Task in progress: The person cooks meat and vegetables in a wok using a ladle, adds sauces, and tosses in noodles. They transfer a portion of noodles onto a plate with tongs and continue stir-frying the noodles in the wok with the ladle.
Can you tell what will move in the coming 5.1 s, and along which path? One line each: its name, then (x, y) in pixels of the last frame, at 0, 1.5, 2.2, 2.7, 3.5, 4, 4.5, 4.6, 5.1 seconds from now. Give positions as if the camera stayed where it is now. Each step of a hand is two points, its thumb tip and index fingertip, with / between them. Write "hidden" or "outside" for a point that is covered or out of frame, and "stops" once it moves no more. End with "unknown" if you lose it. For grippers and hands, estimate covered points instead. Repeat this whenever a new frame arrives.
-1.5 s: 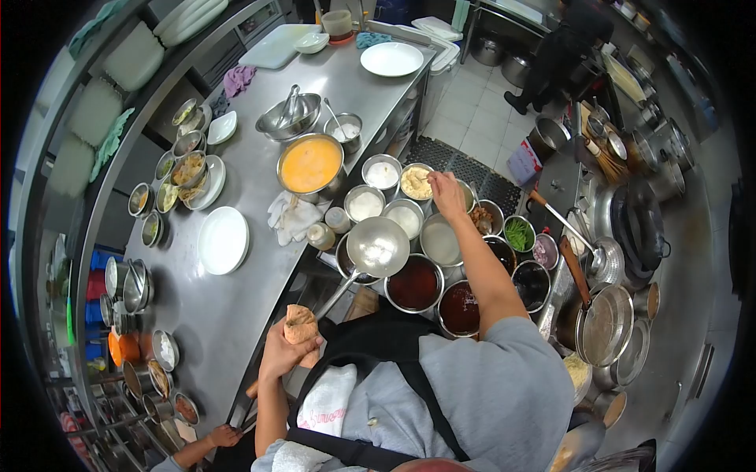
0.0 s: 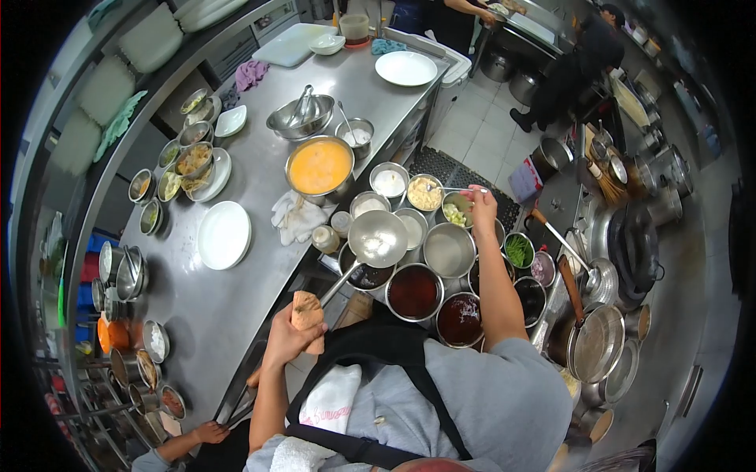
long steel ladle: (376, 241) (169, 252) (194, 239) (295, 260) (296, 282) (223, 238) (422, 388) (477, 444) outside
folded orange cloth: (308, 314) (211, 301) (209, 289) (209, 317) (207, 328) (176, 308) (304, 331) (369, 351) outside
oil bottle with tan cap: (325, 240) (280, 293) (302, 275) (334, 251) (326, 247) stops
left hand: (328, 327)/(316, 310) (218, 309)/(214, 294) (219, 299)/(218, 284) (219, 321)/(217, 304) (222, 340)/(219, 318) (187, 316)/(182, 300) (313, 346)/(318, 325) (374, 367)/(383, 349) outside
right hand: (478, 187)/(471, 188) (271, 257)/(282, 267) (297, 267)/(318, 251) (335, 270)/(358, 251) (336, 294)/(356, 276) (315, 256)/(338, 242) (337, 359)/(346, 343) (347, 383)/(355, 361) outside

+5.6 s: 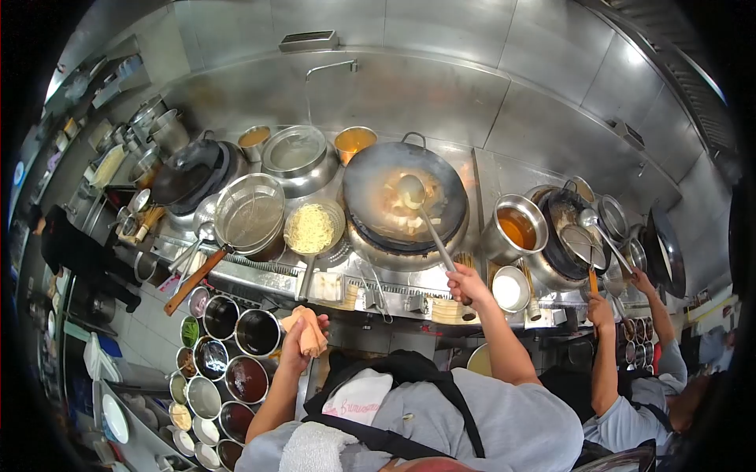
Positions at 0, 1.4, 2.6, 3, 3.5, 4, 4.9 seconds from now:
long steel ladle: (412, 192) (430, 169) (378, 212) (224, 291) (224, 291) (224, 291) (412, 192)
folded orange cloth: (307, 330) (300, 318) (217, 408) (196, 449) (202, 470) (192, 453) (278, 332)
handful of chopped green vegetables: hidden hidden hidden hidden (181, 341) (187, 332) (399, 210)
left hand: (298, 318)/(314, 312) (300, 310)/(322, 306) (215, 414)/(234, 392) (197, 453)/(203, 434) outside/(204, 456) (194, 457)/(200, 439) (273, 323)/(282, 313)
right hand: (449, 275)/(445, 269) (451, 276)/(460, 261) (440, 269)/(448, 249) (204, 342)/(200, 334) (190, 339)/(191, 333) (188, 317)/(193, 319) (442, 285)/(451, 273)

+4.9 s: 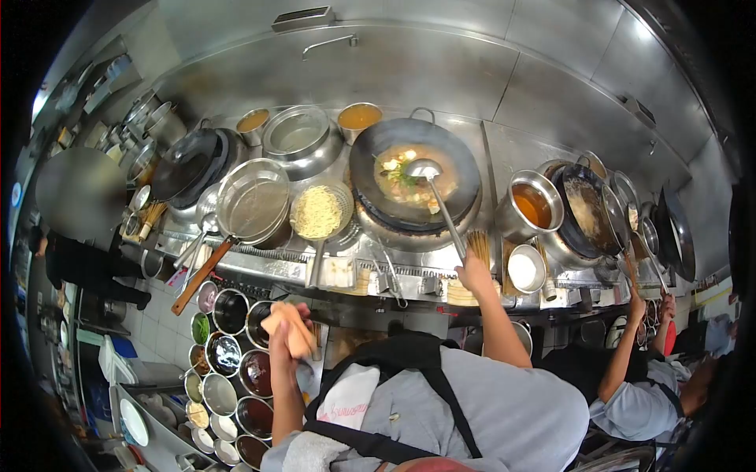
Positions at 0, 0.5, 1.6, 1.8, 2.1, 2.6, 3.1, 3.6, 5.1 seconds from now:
long steel ladle: (424, 171) (439, 160) (458, 137) (457, 137) (460, 193) (470, 138) (437, 144) (400, 173) (405, 144)
folded orange cloth: (289, 328) (302, 272) (322, 227) (364, 203) (381, 181) (359, 170) (293, 275) (299, 277) (338, 364)
perforated steel skimmer: (321, 211) (323, 211) (356, 161) (388, 149) (397, 126) (401, 101) (317, 193) (327, 220) (320, 215)
bunch of yellow noodles: (317, 211) (317, 211) (346, 154) (384, 140) (414, 166) (418, 176) (418, 176) (401, 174) (404, 178)
left hand: (284, 320)/(293, 307) (292, 254)/(307, 262) (333, 225)/(330, 218) (377, 204)/(372, 197) (391, 186)/(381, 174) (364, 181)/(352, 165) (300, 274)/(297, 261) (298, 268)/(306, 270) (328, 354)/(345, 344)
right hand: (457, 267)/(466, 255) (458, 255)/(459, 257) (455, 280)/(454, 273) (440, 261)/(437, 257) (441, 242)/(441, 241) (495, 235)/(502, 214) (492, 272)/(501, 249) (478, 268)/(479, 243) (456, 220)/(456, 201)

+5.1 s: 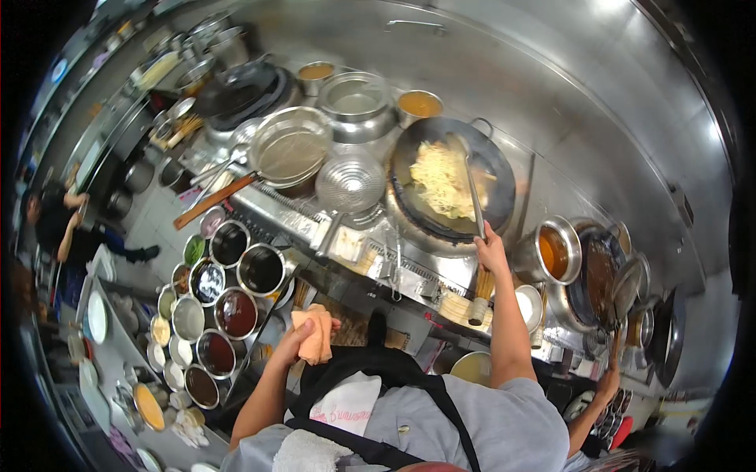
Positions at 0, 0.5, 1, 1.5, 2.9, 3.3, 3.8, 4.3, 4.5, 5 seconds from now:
long steel ladle: (458, 146) (406, 268) (407, 270) (409, 273) (409, 273) (409, 273) (462, 163) (520, 163) (473, 148) (443, 151)
folded orange cloth: (314, 333) (243, 387) (224, 393) (225, 408) (248, 391) (304, 368) (356, 274) (407, 245) (398, 250) (403, 240)
bunch of yellow noodles: (443, 178) (455, 188) (455, 188) (455, 188) (455, 188) (455, 188) (455, 188) (455, 188) (448, 179) (441, 186)
left hand: (309, 320)/(328, 316) (249, 394)/(249, 373) (210, 390)/(219, 376) (214, 420)/(221, 400) (239, 382)/(247, 368) (312, 373)/(317, 363) (364, 277)/(366, 271) (413, 244)/(415, 244) (404, 250)/(408, 252) (410, 236)/(413, 239)
right hand: (478, 237)/(484, 219) (409, 260)/(409, 243) (226, 402)/(222, 389) (240, 405)/(232, 387) (251, 384)/(249, 375) (426, 284)/(440, 265) (498, 292)/(504, 269) (484, 271)/(496, 261) (476, 276)/(481, 263) (464, 251)/(471, 239)

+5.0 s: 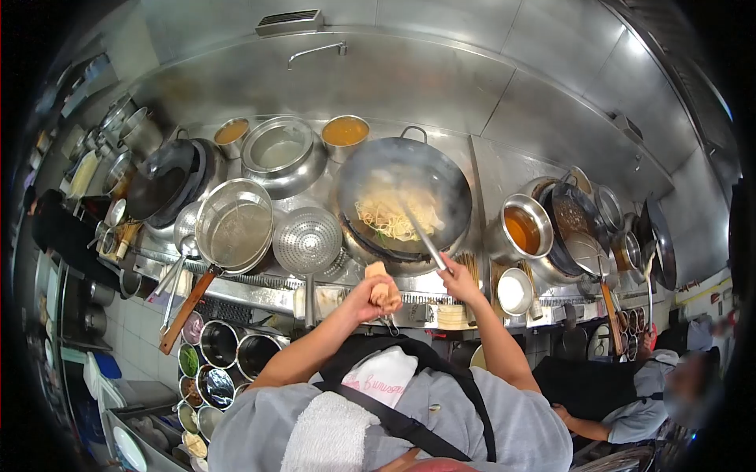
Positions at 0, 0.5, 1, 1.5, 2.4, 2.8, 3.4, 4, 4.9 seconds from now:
long steel ladle: (390, 186) (442, 200) (416, 242) (413, 233) (441, 170) (425, 186) (218, 374) (202, 412) (243, 299)
folded orange cloth: (382, 286) (399, 260) (392, 272) (382, 282) (391, 258) (397, 328) (340, 424) outside (321, 449)
bunch of yellow noodles: (395, 210) (412, 211) (408, 211) (404, 202) stops
left hand: (387, 280)/(390, 280) (402, 246)/(402, 252) (395, 257)/(386, 265) (385, 266)/(378, 277) (394, 239)/(390, 253) (398, 315)/(408, 325) (356, 426)/(351, 408) outside (338, 456)/(326, 433)
right hand: (442, 271)/(444, 255) (464, 325)/(472, 304) (492, 340)/(488, 318) (480, 340)/(478, 316) (483, 321)/(487, 295) (480, 297)/(482, 280) (380, 401)/(364, 385) (306, 415)/(294, 400) (418, 383)/(406, 356)

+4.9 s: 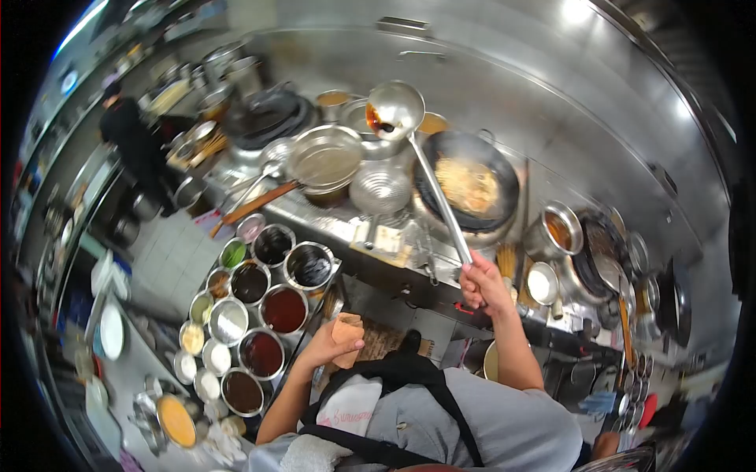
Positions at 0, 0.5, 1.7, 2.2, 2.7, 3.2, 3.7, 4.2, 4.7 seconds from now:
long steel ladle: (397, 112) (511, 100) (465, 175) (474, 177) (485, 176) (486, 166) (488, 174) (472, 195) (485, 170)
folded orange cloth: (346, 337) (423, 281) (415, 207) (413, 213) (451, 216) (455, 224) (445, 246) (447, 221) (448, 223)
bunch of yellow noodles: (467, 184) (467, 184) (471, 175) (465, 179) (466, 182) (464, 189) (477, 173) (463, 187) (463, 188)
left hand: (362, 345)/(357, 325) (438, 291)/(432, 275) (425, 213)/(424, 202) (423, 215)/(424, 216) (459, 199)/(458, 211) (461, 215)/(455, 217) (449, 239)/(450, 245) (451, 211)/(446, 214) (452, 213)/(448, 216)
right hand: (466, 266)/(459, 247) (535, 226)/(535, 210) (493, 263)/(499, 250) (503, 264)/(509, 250) (504, 263)/(509, 251) (503, 269)/(510, 255) (517, 261)/(519, 241) (526, 291)/(526, 270) (505, 283)/(514, 267)

